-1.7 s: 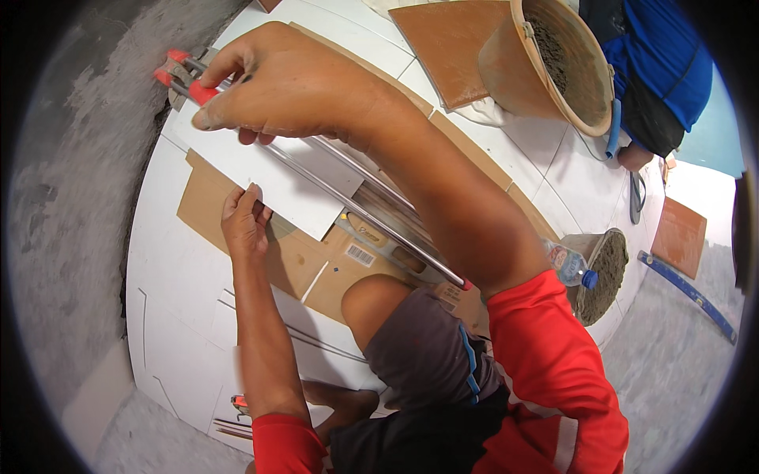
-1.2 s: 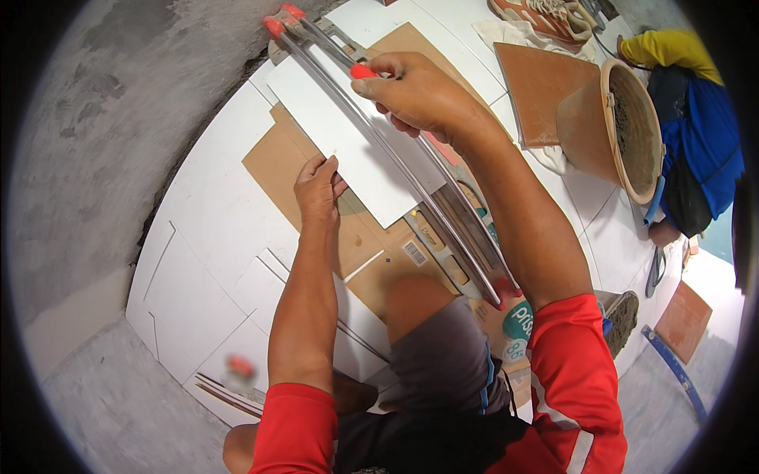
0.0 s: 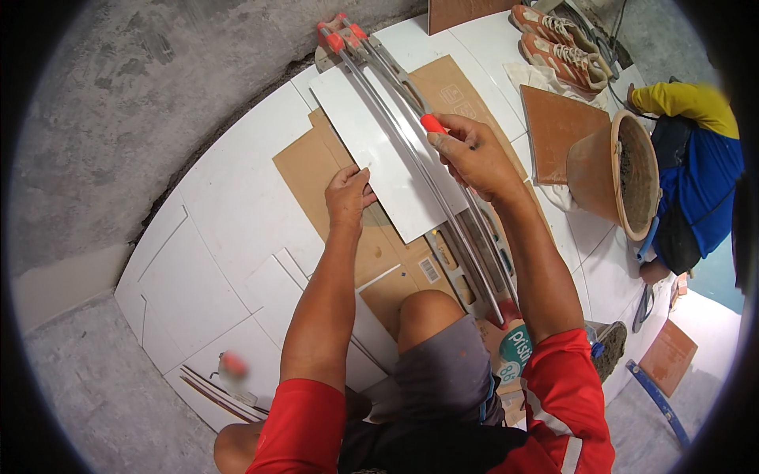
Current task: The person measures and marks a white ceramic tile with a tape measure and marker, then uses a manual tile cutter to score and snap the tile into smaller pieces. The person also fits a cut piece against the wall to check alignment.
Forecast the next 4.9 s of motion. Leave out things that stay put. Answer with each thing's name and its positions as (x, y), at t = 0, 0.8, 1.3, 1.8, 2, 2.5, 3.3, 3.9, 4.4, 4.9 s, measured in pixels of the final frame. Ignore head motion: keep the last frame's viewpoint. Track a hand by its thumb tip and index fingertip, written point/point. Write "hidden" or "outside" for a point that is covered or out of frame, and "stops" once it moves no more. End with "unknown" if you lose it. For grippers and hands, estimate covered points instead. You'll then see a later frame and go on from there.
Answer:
white ceramic tile: (384, 158) (382, 156) (382, 155) (382, 156) (382, 156) (387, 158) (385, 157) (386, 159) (371, 140) (377, 149)
tile cutter handle with red grip: (433, 123) (428, 123) (428, 124) (428, 126) (429, 126) (436, 128) (428, 127) (435, 127) (491, 225) (524, 310)
left hand: (367, 170)/(361, 169) (366, 171)/(363, 170) (367, 172)/(364, 170) (367, 172)/(364, 171) (368, 171)/(364, 171) (359, 120)/(327, 107) (376, 78)/(353, 68) (374, 79)/(362, 75) (412, 136)/(401, 136) (453, 214)/(446, 210)
right hand: (431, 138)/(430, 127) (428, 135)/(425, 122) (426, 136)/(426, 116) (426, 138)/(429, 121) (426, 139)/(430, 121) (431, 141)/(434, 125) (426, 139)/(429, 121) (434, 140)/(435, 124) (491, 242)/(486, 221) (523, 324)/(517, 305)

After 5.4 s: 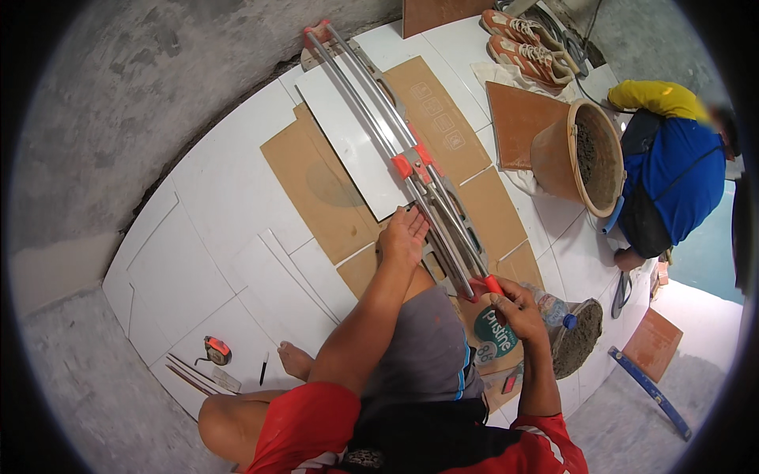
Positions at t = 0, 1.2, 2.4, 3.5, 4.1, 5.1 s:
left hand: (400, 206)/(406, 207) (393, 210)/(398, 215) (379, 207)/(397, 213) (368, 214)/(395, 213) stops

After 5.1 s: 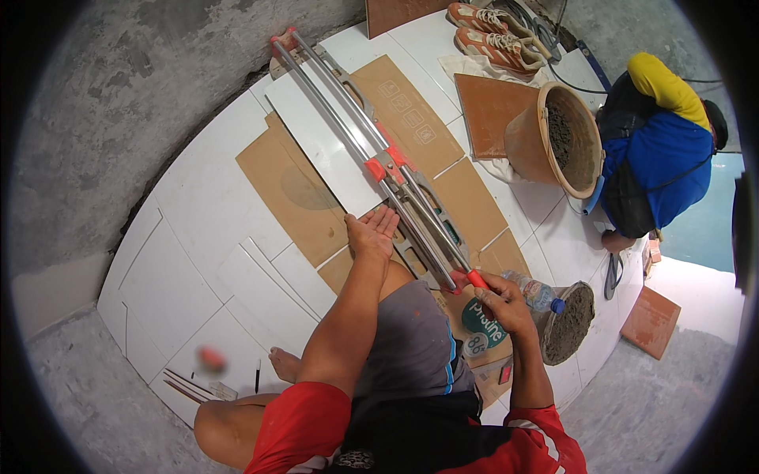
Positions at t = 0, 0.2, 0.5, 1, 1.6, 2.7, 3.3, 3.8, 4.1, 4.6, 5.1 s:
left hand: (346, 214)/(372, 211) (346, 215)/(373, 212) (345, 215)/(373, 212) (345, 214)/(372, 212) (345, 212)/(375, 211) (346, 211)/(373, 210) (347, 212)/(373, 211) (347, 211)/(373, 211) (344, 210)/(374, 211) (369, 197)/(385, 208) (392, 201)/(396, 205)

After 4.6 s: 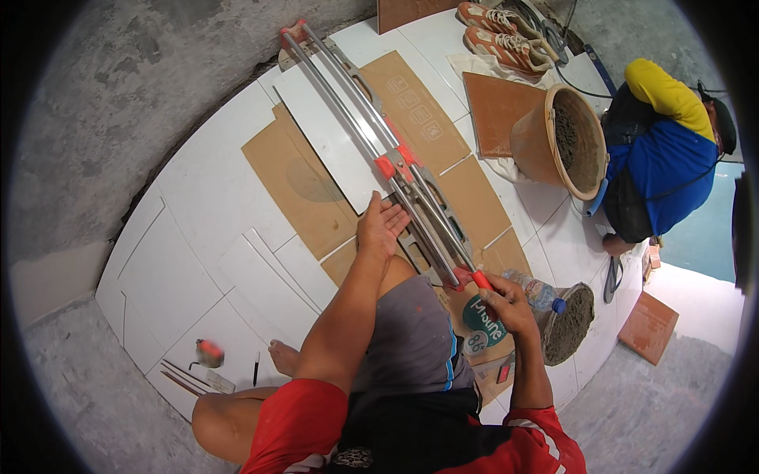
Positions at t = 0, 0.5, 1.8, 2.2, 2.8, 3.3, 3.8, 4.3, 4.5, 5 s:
tile cutter handle with red grip: (482, 281) (482, 284) (483, 287) (482, 284) (477, 285) (477, 287) (477, 283) (468, 265) (452, 241) (426, 196)
left hand: (374, 192)/(390, 203) (397, 196)/(401, 200) (407, 200)/(407, 203) (408, 199)/(407, 205) (415, 204)/(412, 213) (413, 209)/(415, 220) (405, 203)/(422, 215) (406, 199)/(423, 216) (406, 199)/(423, 216) (405, 200)/(421, 208)
right hand: (482, 292)/(477, 277) (483, 295)/(477, 280) (483, 299)/(478, 283) (480, 292)/(478, 275) (478, 291)/(475, 274) (476, 295)/(473, 279) (477, 293)/(473, 276) (468, 277)/(464, 258) (455, 251)/(449, 235) (428, 207)/(422, 190)

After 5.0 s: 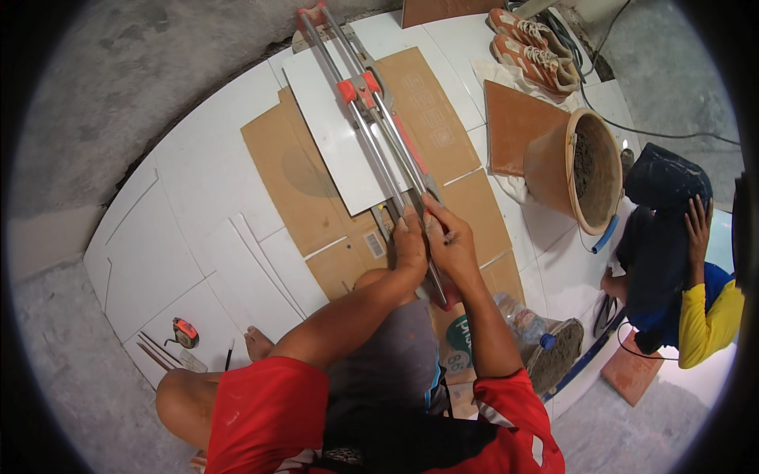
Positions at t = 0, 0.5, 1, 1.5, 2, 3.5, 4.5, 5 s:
tile cutter handle with red grip: (428, 206) (414, 163) (379, 98) (365, 72) (377, 100) (386, 114) stops
narrow white tile strip: hidden hidden hidden hidden hidden hidden (416, 121) (439, 158)
left hand: (406, 206)/(422, 217) (407, 206)/(425, 212) (410, 208)/(423, 215) (420, 209)/(420, 210) (421, 207)/(422, 217) (405, 200)/(415, 218) (382, 221)/(381, 222) (317, 220)/(320, 219)
right hand: (428, 219)/(425, 200) (416, 172)/(412, 155) (379, 108)/(379, 97) (368, 83)/(369, 73) (376, 107)/(390, 96) (391, 88)/(390, 99) (442, 171)/(448, 156) (442, 256)/(450, 236)

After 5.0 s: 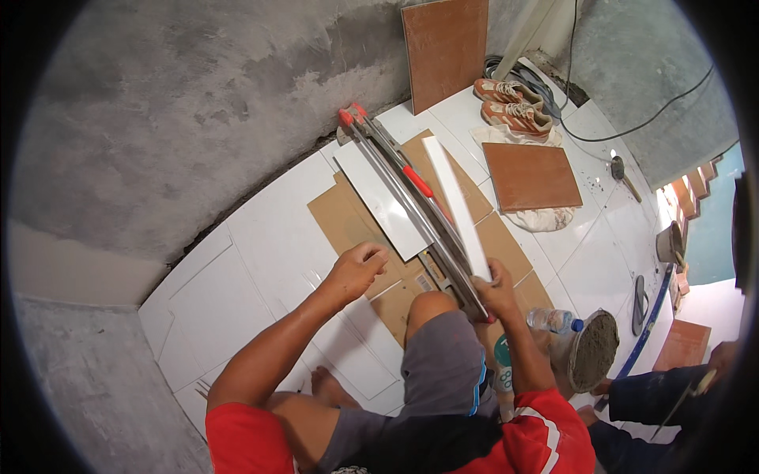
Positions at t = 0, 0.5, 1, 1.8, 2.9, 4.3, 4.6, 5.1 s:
narrow white tile strip: (458, 207) (328, 254) (321, 269) (332, 289) (321, 319) (360, 320) (366, 327) (379, 235)
left hand: (385, 253)/(385, 257) (309, 259)/(320, 256) (308, 259)/(316, 256) (320, 260)/(334, 259) (266, 232)/(263, 211) (315, 232)/(331, 229) (341, 239)/(365, 241) (313, 281)/(312, 278)
right hand: (475, 278)/(478, 263) (346, 330)/(352, 311) (330, 339)/(335, 318) (331, 330)/(322, 310) (367, 376)/(347, 357) (376, 339)/(368, 335) (374, 319)/(371, 311) (413, 218)/(409, 218)

